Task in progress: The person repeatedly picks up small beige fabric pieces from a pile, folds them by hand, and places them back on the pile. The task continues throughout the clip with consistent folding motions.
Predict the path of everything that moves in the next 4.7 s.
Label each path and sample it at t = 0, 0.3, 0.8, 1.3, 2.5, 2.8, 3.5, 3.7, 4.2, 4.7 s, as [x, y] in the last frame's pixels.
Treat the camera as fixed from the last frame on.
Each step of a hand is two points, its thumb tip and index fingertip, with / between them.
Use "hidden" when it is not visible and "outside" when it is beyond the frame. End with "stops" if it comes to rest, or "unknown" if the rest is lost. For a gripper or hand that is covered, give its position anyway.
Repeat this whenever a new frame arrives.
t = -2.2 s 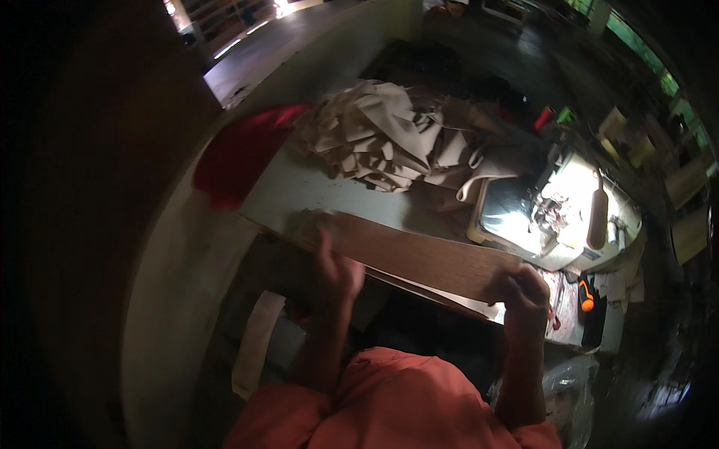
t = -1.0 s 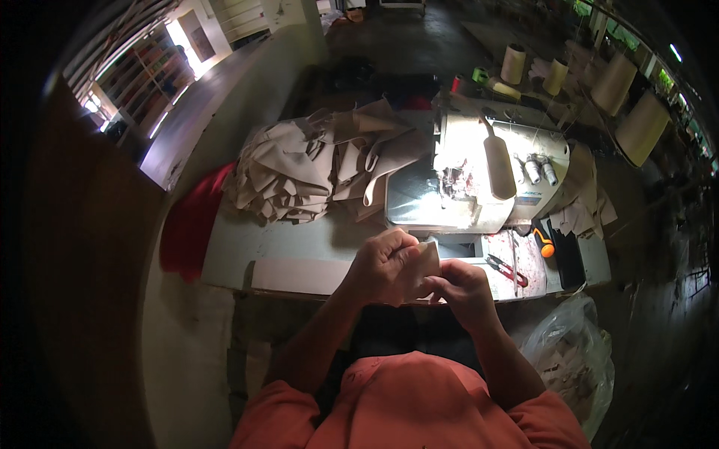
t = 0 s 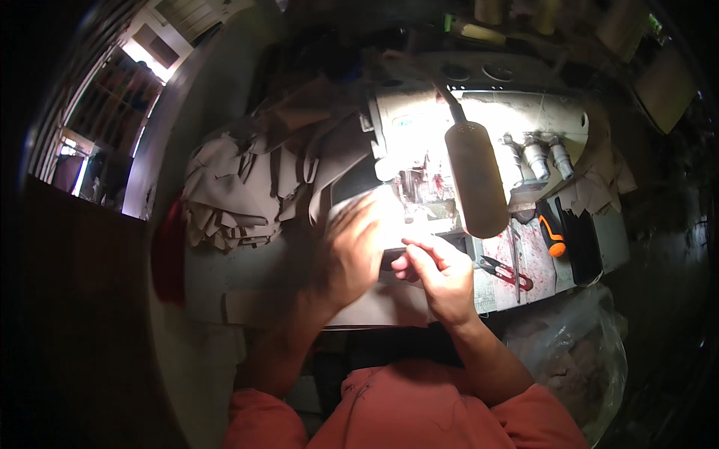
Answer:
beige fabric strip: [388, 219] [340, 153] [328, 160] [328, 160] [328, 160] [328, 160] [328, 160] [328, 160] hidden hidden
beige fabric strip: [359, 309] [359, 309] [314, 315] [307, 312] [342, 319] [369, 324] [395, 251] [394, 240] [363, 192] [336, 162]
beige fabric strip: hidden hidden hidden hidden [343, 311] [343, 311] [343, 311] [343, 311] [343, 311] [316, 320]
left hand: [385, 234]/[390, 215] [370, 181]/[377, 156] [404, 353]/[408, 349] [389, 306]/[387, 300] [394, 329]/[377, 272] [383, 294]/[387, 282] [388, 237]/[394, 224] [392, 221]/[395, 210] [370, 190]/[374, 167] [414, 284]/[404, 277]
right hand: [413, 254]/[405, 241] [449, 279]/[442, 274] [412, 307]/[425, 303] [430, 292]/[437, 291] [395, 313]/[388, 305] [392, 317]/[388, 306] [414, 270]/[412, 254] [413, 257]/[409, 243] [445, 274]/[437, 264] [460, 298]/[454, 291]

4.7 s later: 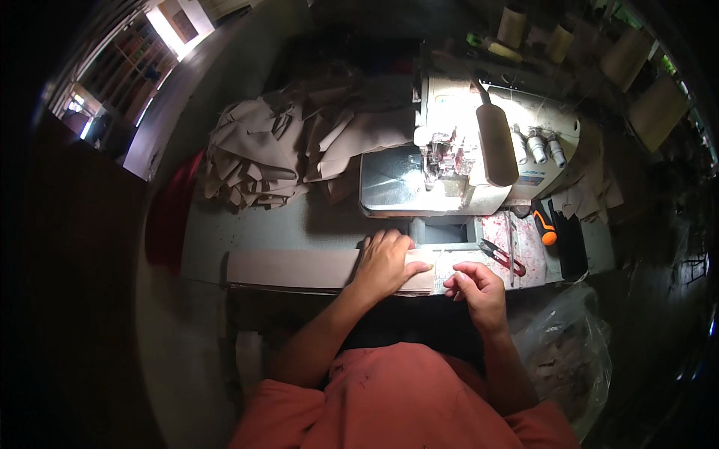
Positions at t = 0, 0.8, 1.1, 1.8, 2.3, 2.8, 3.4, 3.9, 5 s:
beige fabric strip: [365, 137] [365, 137] [365, 137] [365, 137] [365, 137] [365, 137] [357, 117] [340, 142] [340, 142]
beige fabric strip: [331, 269] [309, 283] [309, 278] [391, 294] [417, 226] [421, 185] [376, 143] hidden hidden
beige fabric strip: hidden hidden [352, 273] [352, 273] [352, 273] [352, 273] [352, 273] [352, 273] [318, 260]
left hand: [419, 256]/[410, 249] [258, 262]/[279, 241] [296, 250]/[292, 223] [406, 260]/[409, 252] [418, 207]/[411, 197] [407, 191]/[412, 180] [387, 123]/[393, 116] [377, 205]/[369, 196] [252, 252]/[252, 230]
right hand: [461, 274]/[455, 268] [411, 263]/[409, 259] [414, 252]/[408, 261] [415, 276]/[411, 267] [423, 238]/[423, 226] [426, 225]/[420, 214] [453, 262]/[445, 253] [469, 271]/[461, 264] [415, 250]/[409, 257]

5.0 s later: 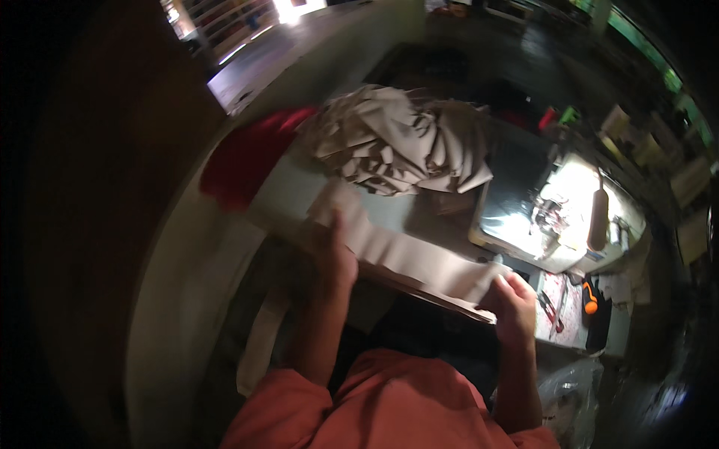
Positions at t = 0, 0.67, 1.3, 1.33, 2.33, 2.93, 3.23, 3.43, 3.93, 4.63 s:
beige fabric strip: [407, 257] [476, 289] [497, 255] [498, 254] [495, 150] stops
beige fabric strip: hidden [451, 282] [451, 282] [451, 282] [451, 282] [415, 268] [413, 268] [408, 267] [406, 257] [477, 297]
left hand: [349, 226]/[352, 205] [502, 274]/[501, 270] [505, 240]/[509, 233] [504, 238]/[509, 232] [499, 234]/[497, 221] [488, 286]/[489, 282] [487, 282]/[490, 278] [484, 281]/[488, 274] [304, 218]/[320, 203] [501, 272]/[497, 267]
right hand: [501, 277]/[493, 282] [499, 293]/[499, 284] [507, 272]/[513, 260] [508, 272]/[514, 259] [581, 388]/[581, 369] [497, 296]/[500, 292] [502, 295]/[502, 298] [492, 295]/[495, 287] [501, 283]/[490, 283] [495, 299]/[491, 293]

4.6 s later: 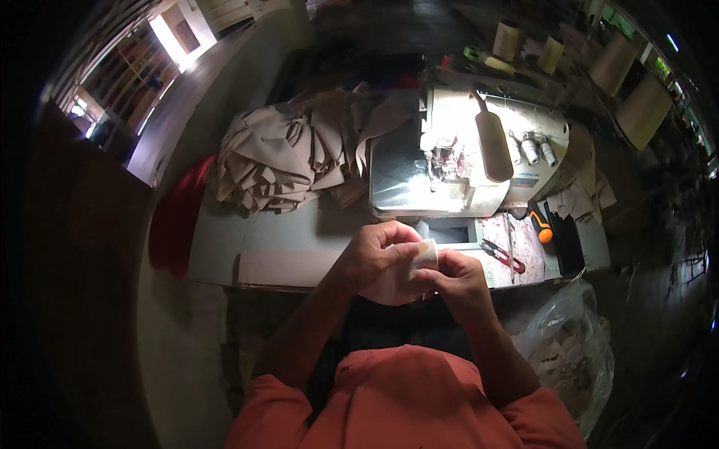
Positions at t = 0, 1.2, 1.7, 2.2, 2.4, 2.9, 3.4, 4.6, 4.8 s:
beige fabric strip: [399, 277] [414, 212] [400, 186] [355, 162] stops
beige fabric strip: [312, 269] [312, 269] [312, 269] [312, 269] [341, 271] [333, 267] [350, 267] [422, 215] [417, 205]
left hand: [414, 244]/[415, 239] [416, 193]/[417, 185] [399, 190]/[406, 173] [410, 228]/[405, 224] [421, 261]/[414, 252] [410, 291]/[412, 287] [335, 257]/[326, 225] [413, 208]/[419, 197] [412, 194]/[416, 184]
right hand: [421, 273]/[415, 267] [429, 226]/[423, 216] [436, 231]/[429, 223] [463, 266]/[457, 260] [459, 269]/[453, 263] [426, 266]/[429, 264] [418, 248]/[409, 252] [434, 235]/[431, 226] [429, 227]/[424, 217]

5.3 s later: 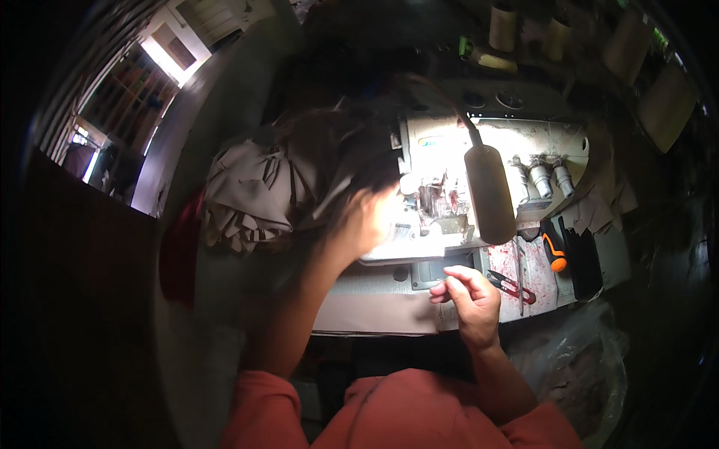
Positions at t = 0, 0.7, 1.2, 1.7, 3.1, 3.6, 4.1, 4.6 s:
beige fabric strip: [371, 202] [341, 176] [341, 176] [341, 176] [341, 176] [341, 176] hidden hidden
beige fabric strip: [354, 314] [331, 318] [318, 319] [291, 319] [410, 265] [407, 242] [359, 193] [359, 189]
beige fabric strip: hidden hidden hidden hidden [359, 317] [359, 317] [359, 317] [335, 315]
left hand: [390, 210]/[395, 188] [425, 297]/[417, 293] [410, 309]/[408, 302] [223, 301]/[234, 280] [407, 252]/[408, 242] [403, 243]/[408, 228] [378, 176]/[382, 162] [424, 300]/[414, 292]
right hand: [451, 281]/[443, 272] [459, 317]/[454, 309] [426, 309]/[434, 303] [419, 301]/[413, 305] [421, 279]/[423, 267] [422, 264]/[417, 250] [460, 290]/[452, 283] [451, 312]/[445, 304]

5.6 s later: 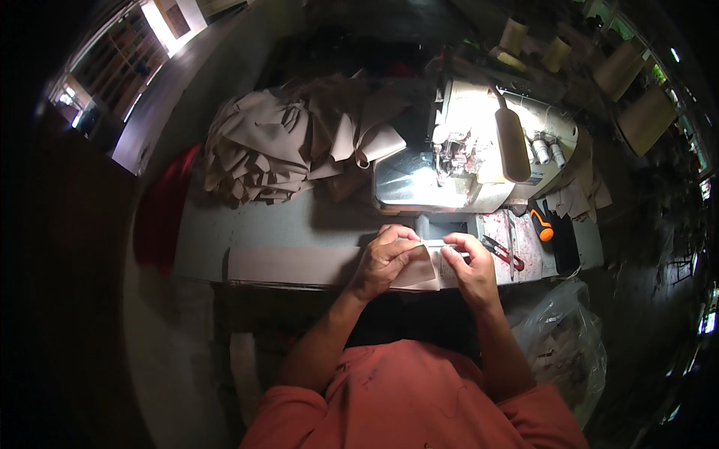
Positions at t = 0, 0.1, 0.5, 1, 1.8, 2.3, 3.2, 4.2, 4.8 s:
beige fabric strip: [331, 266] [327, 266] [333, 255] [414, 259] [411, 239] [414, 208] [383, 131] stops
beige fabric strip: hidden hidden hidden [308, 266] [308, 266] [308, 266] [308, 266] [346, 257] [418, 254]
left hand: [414, 253]/[418, 247] [410, 251]/[412, 240] [230, 258]/[249, 235] [427, 287]/[413, 236] [425, 212]/[416, 207] [422, 188]/[426, 179] [393, 162]/[395, 151] [261, 264]/[280, 250] [430, 289]/[411, 225]
right hand: [440, 254]/[444, 243] [424, 262]/[427, 254] [421, 254]/[414, 249] [436, 256]/[421, 263] [433, 243]/[425, 241] [436, 222]/[429, 210] [457, 269]/[449, 263] [416, 252]/[412, 248] [428, 263]/[415, 257]

